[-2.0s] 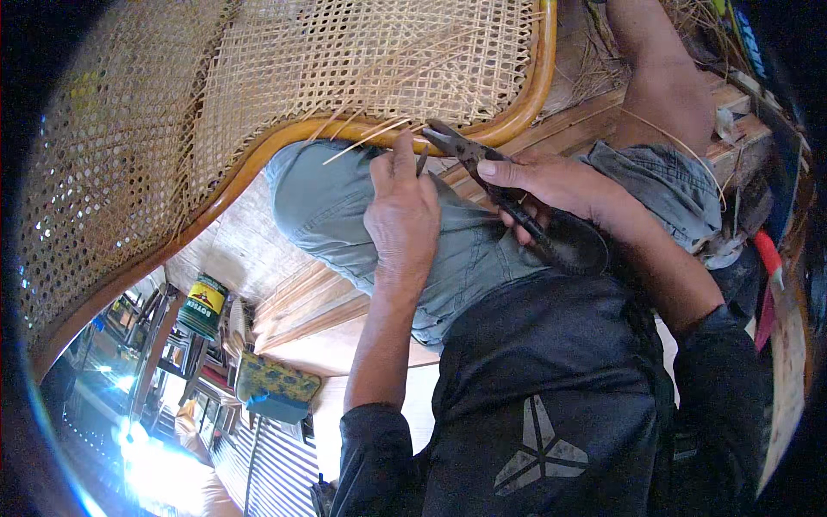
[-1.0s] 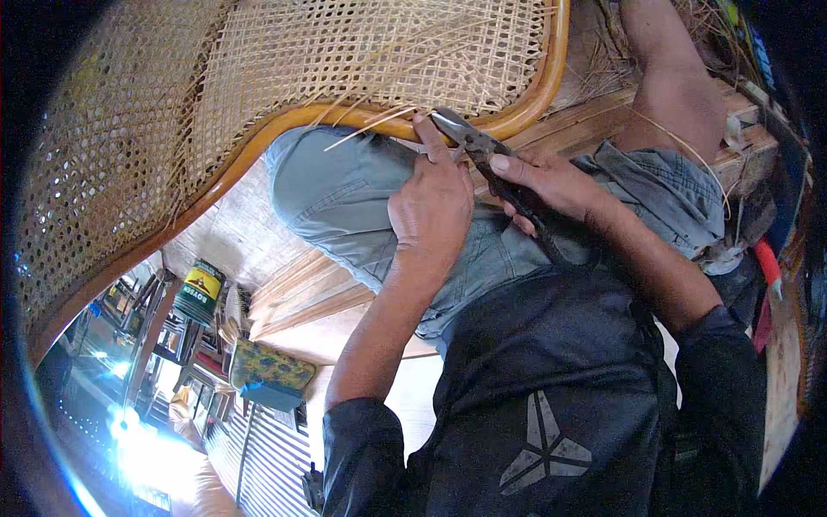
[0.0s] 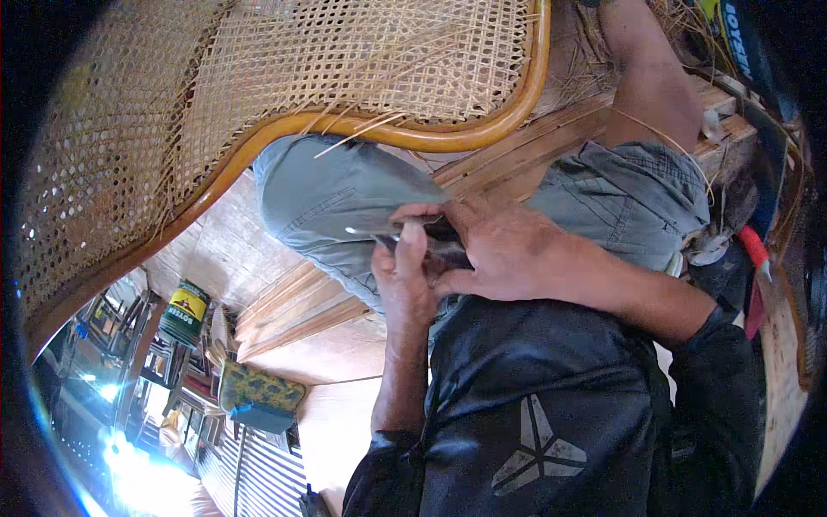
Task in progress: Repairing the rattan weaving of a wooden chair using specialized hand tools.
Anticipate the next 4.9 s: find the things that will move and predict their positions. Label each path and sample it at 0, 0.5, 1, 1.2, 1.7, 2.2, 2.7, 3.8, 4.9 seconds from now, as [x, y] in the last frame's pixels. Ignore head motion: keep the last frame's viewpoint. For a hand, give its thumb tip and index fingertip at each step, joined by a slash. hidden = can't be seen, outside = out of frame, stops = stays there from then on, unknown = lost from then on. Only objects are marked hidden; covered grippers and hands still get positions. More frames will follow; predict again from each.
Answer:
black-handled metal shears: [437, 235] [443, 240] [446, 237] [447, 233] [449, 233] [450, 231] [451, 222] [512, 149] [519, 135]
small metal weaving pick: [362, 233] [356, 228] [359, 224] [358, 216] [359, 215] [362, 212] [361, 198] [390, 126] [375, 143]
thin rattan strand: [357, 134] [357, 134] [355, 136] [354, 136] [356, 137] [356, 136] [358, 133] hidden [372, 123]
left hand: [411, 223]/[425, 207] [384, 214]/[409, 202] [386, 208]/[416, 198] [384, 202]/[417, 193] [385, 202]/[420, 194] [389, 197]/[416, 190] [390, 184]/[420, 185] [397, 132]/[384, 121] [357, 158]/[347, 153]
right hand: [444, 266]/[465, 226] [412, 100]/[436, 102] [412, 118]/[432, 96] [407, 124]/[427, 103] [415, 113]/[431, 95] [413, 113]/[425, 101] [418, 129]/[431, 107] [481, 108]/[489, 159] [495, 90]/[485, 124]

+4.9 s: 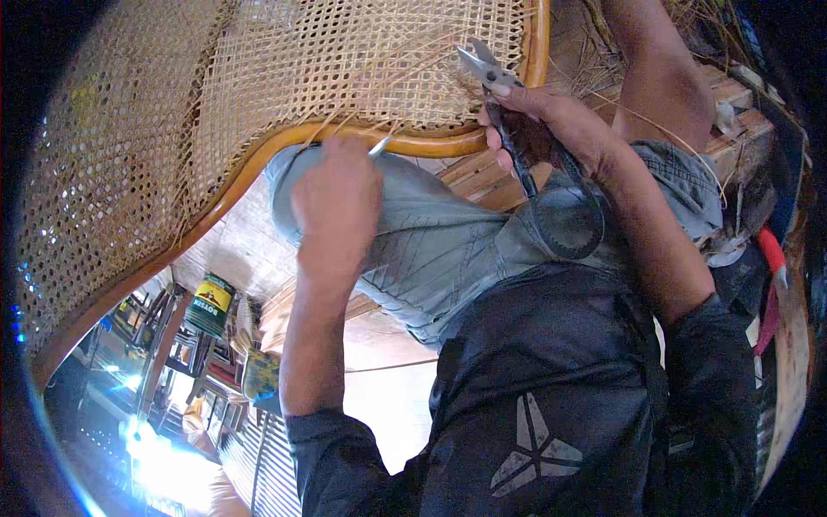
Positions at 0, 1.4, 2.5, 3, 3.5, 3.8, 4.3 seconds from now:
black-handled metal shears: [522, 136] [499, 150] [472, 178] [471, 179] [473, 175] [461, 147] [379, 274]
small metal weaving pick: [380, 146] [356, 127] [353, 146] [401, 151] [426, 153] [391, 192] [309, 282]
thin rattan strand: [375, 127] [384, 138] stops
left hand: [362, 161]/[353, 157] [370, 141]/[348, 132] [360, 141]/[355, 129] [399, 161]/[384, 128] [421, 173]/[389, 128] [411, 189]/[386, 165] [315, 265]/[338, 249]
right hand: [495, 89]/[488, 124] [465, 122]/[475, 156] [434, 157]/[466, 194] [434, 153]/[458, 189] [445, 151]/[467, 189] [439, 172]/[465, 173] [417, 120]/[420, 109]

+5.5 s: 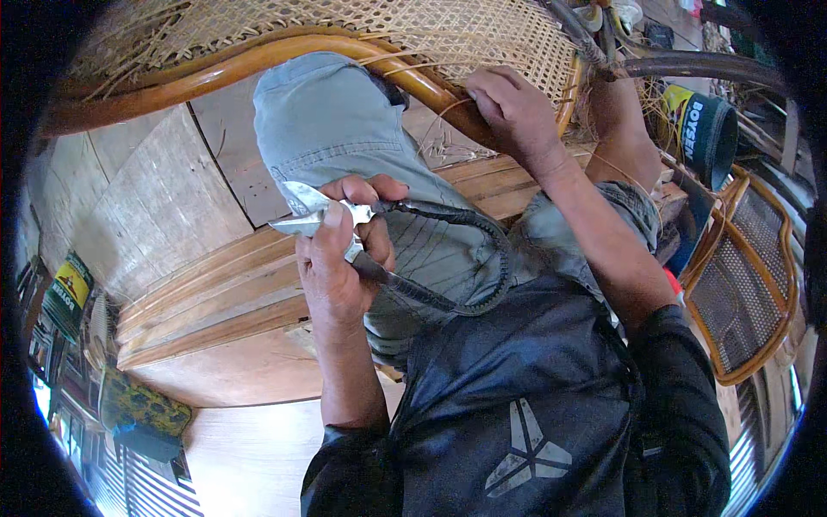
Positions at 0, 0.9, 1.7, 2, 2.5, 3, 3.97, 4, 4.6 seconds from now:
black-handled metal shears: [388, 242] [388, 243] [396, 233] [463, 207] [592, 124] [582, 122] [578, 115] stops
small metal weaving pick: [295, 226] [292, 228] [291, 219] [391, 144] [407, 97] [398, 79] [406, 94] [404, 93] [406, 87]
left hand: [328, 204]/[359, 191] [328, 213]/[358, 194] [331, 194]/[355, 188] [437, 147]/[444, 145] [445, 104]/[414, 118] [429, 97]/[395, 109] [426, 107]/[402, 119] [427, 108]/[402, 119] [425, 100]/[401, 113]
right hand: [475, 94]/[471, 83] [481, 87]/[473, 79] [477, 91]/[487, 82] [453, 256]/[438, 157] [590, 112]/[572, 95] [584, 107]/[563, 94] [583, 100]/[560, 90] stops

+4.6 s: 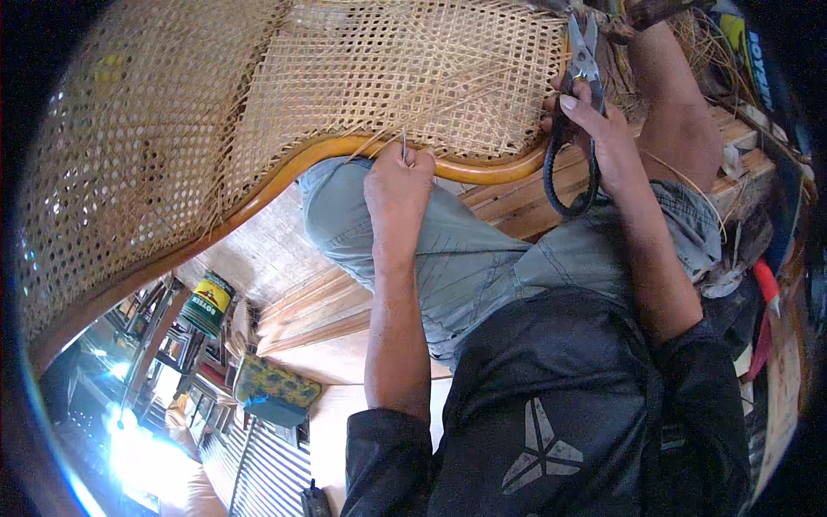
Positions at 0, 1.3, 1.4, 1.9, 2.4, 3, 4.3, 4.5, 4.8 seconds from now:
black-handled metal shears: [578, 110] [576, 129] [584, 123] [571, 138] [534, 225] [525, 215] [542, 201] [552, 193] [546, 189]
small metal weaving pick: [404, 147] [416, 150] [417, 153] [403, 162] [420, 183] [462, 189] [468, 200] stops
thin rattan strand: hidden hidden hidden [437, 159] [408, 162] [405, 163] stops
left hand: [422, 154]/[410, 168] [428, 159]/[417, 169] [430, 160]/[419, 172] [419, 166]/[404, 181] [422, 183]/[407, 161] [459, 203]/[432, 155] [463, 215]/[433, 160] [467, 208]/[439, 154] [472, 206]/[439, 156]
right hand: [566, 96]/[555, 87] [557, 115]/[547, 105] [562, 112]/[548, 105] [546, 129]/[547, 166] [507, 219]/[533, 234] [501, 195]/[505, 217] [523, 178]/[519, 212] [531, 167]/[520, 191] [524, 163]/[514, 182]

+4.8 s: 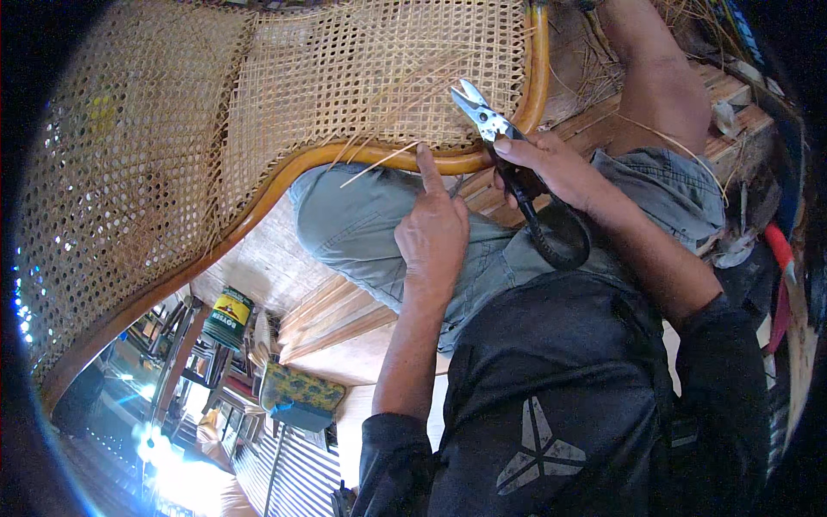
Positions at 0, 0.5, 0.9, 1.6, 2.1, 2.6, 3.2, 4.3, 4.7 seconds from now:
black-handled metal shears: [519, 171] [746, 206] [756, 226] [732, 230] hidden hidden hidden hidden hidden
small metal weaving pick: [455, 187] [380, 161] [374, 135] [387, 144] [408, 141] [410, 141] [415, 137] [414, 141] [382, 157]
thin rattan strand: [380, 163] [399, 151] [406, 148] [417, 143] [424, 137] [423, 140] hidden hidden hidden
left hand: [456, 196]/[416, 151] [393, 159]/[377, 161] [388, 143]/[372, 146] [380, 154]/[374, 152] [395, 140]/[386, 137] [394, 142]/[390, 139] [404, 131]/[398, 123] [405, 139]/[400, 131] [374, 163]/[366, 156]
right hand: [500, 146]/[495, 167] [743, 193]/[731, 190] [728, 222]/[734, 205] [440, 141]/[445, 130] [443, 131]/[444, 124] [436, 133]/[442, 127] [445, 128]/[457, 129] [448, 135]/[456, 130] [443, 134]/[450, 127]

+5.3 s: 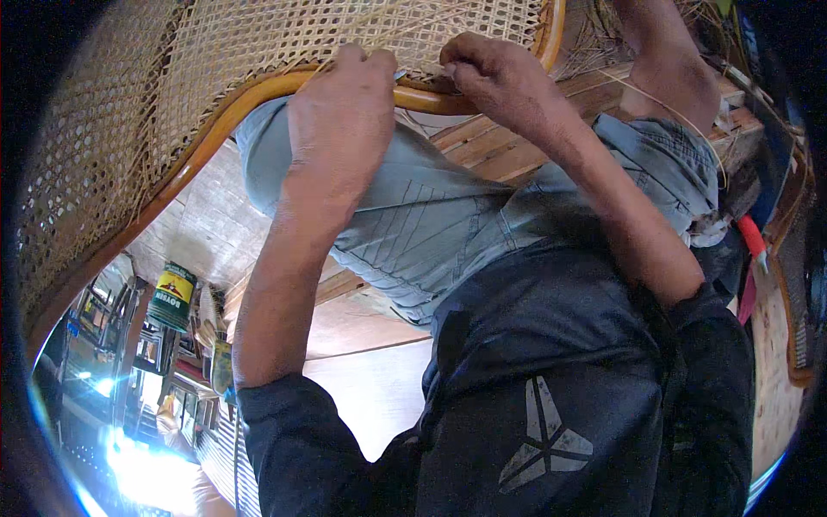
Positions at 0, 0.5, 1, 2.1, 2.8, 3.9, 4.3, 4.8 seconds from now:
black-handled metal shears: [739, 213] [739, 213] [739, 213] [739, 213] [739, 213] [739, 213] [716, 268] [477, 133]
small metal weaving pick: [398, 75] [400, 73] [405, 72] [367, 69] hidden [344, 63] [348, 74] [352, 79]
thin rattan strand: hidden [419, 75] [421, 74] hidden hidden [347, 89] [355, 97] [359, 106]
left hand: [379, 83]/[376, 78] [386, 76]/[381, 69] [392, 77]/[387, 65] [350, 80]/[339, 71] [413, 83]/[396, 81] [379, 76]/[361, 83] [373, 81]/[368, 85] [381, 84]/[381, 87]
right hand: [449, 66]/[447, 62] [437, 71]/[445, 69] [440, 67]/[448, 71] [430, 68]/[444, 68] [374, 72]/[369, 66] [655, 235]/[663, 225] [706, 226]/[691, 233] [443, 123]/[490, 152]

